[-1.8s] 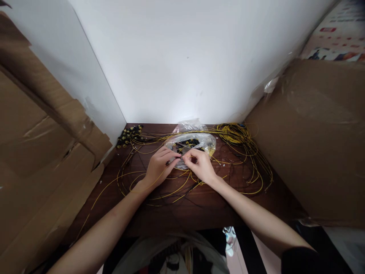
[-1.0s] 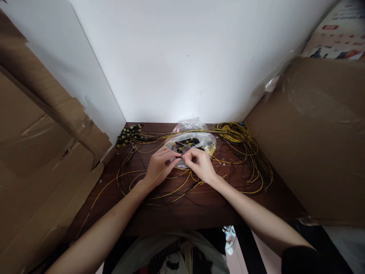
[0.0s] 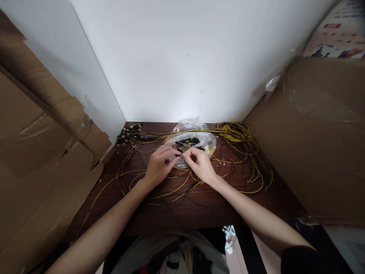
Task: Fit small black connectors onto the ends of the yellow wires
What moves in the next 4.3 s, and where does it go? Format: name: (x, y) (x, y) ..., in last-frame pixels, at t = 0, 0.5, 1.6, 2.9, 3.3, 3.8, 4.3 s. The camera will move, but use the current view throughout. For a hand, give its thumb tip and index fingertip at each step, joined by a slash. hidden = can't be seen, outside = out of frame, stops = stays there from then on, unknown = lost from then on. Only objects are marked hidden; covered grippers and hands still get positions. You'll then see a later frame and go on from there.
right hand: (184, 154)/(184, 160) (185, 154)/(184, 160) (185, 155)/(184, 160) (181, 159)/(180, 163) (183, 157)/(182, 160) (184, 154)/(183, 153) (191, 149)/(189, 152)

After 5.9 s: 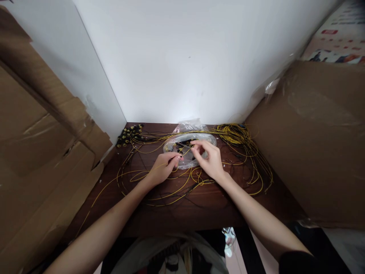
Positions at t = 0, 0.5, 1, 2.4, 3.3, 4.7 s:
small black connector: (180, 156) (181, 157) (180, 157) (181, 156) (171, 152) (181, 156)
left hand: (179, 157)/(183, 161) (180, 157)/(183, 164) (180, 158)/(179, 167) (182, 157)/(185, 161) (175, 149)/(180, 157) (182, 159)/(185, 154)
right hand: (194, 150)/(190, 146) (191, 152)/(189, 154) (186, 157)/(185, 158) (193, 150)/(192, 152) (199, 143)/(199, 146) (187, 158)/(185, 159)

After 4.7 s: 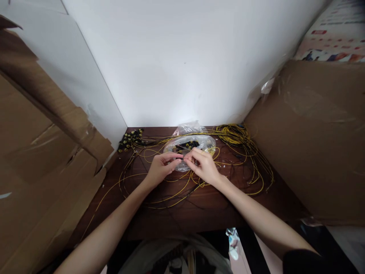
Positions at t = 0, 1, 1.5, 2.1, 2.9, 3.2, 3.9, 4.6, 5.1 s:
right hand: (187, 160)/(184, 161) (190, 155)/(187, 152) (187, 160)/(182, 154) (187, 160)/(185, 160) (193, 155)/(192, 158) (193, 156)/(190, 156) (192, 154)/(190, 156) (187, 162)/(184, 160) (190, 157)/(189, 158)

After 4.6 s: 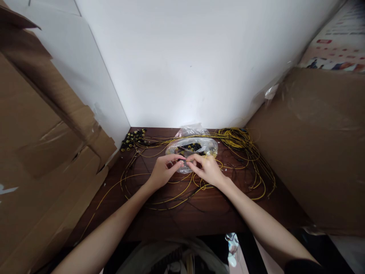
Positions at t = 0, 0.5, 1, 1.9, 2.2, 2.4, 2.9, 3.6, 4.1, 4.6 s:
right hand: (189, 164)/(187, 162) (193, 159)/(192, 160) (199, 153)/(198, 154) (190, 164)/(185, 156) (190, 163)/(188, 162) (193, 159)/(192, 158) (200, 154)/(197, 148) (196, 155)/(195, 155) (209, 145)/(208, 143) (191, 163)/(188, 160)

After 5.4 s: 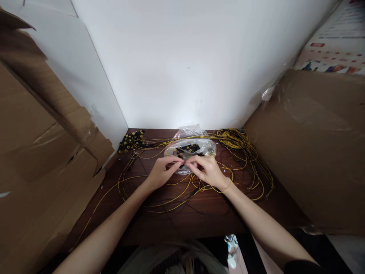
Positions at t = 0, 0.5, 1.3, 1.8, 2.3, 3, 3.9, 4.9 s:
right hand: (190, 166)/(187, 164) (188, 169)/(185, 168) (187, 170)/(184, 169) (187, 168)/(186, 168) (193, 162)/(191, 161) (207, 148)/(204, 144) (196, 157)/(194, 157) (189, 168)/(186, 168)

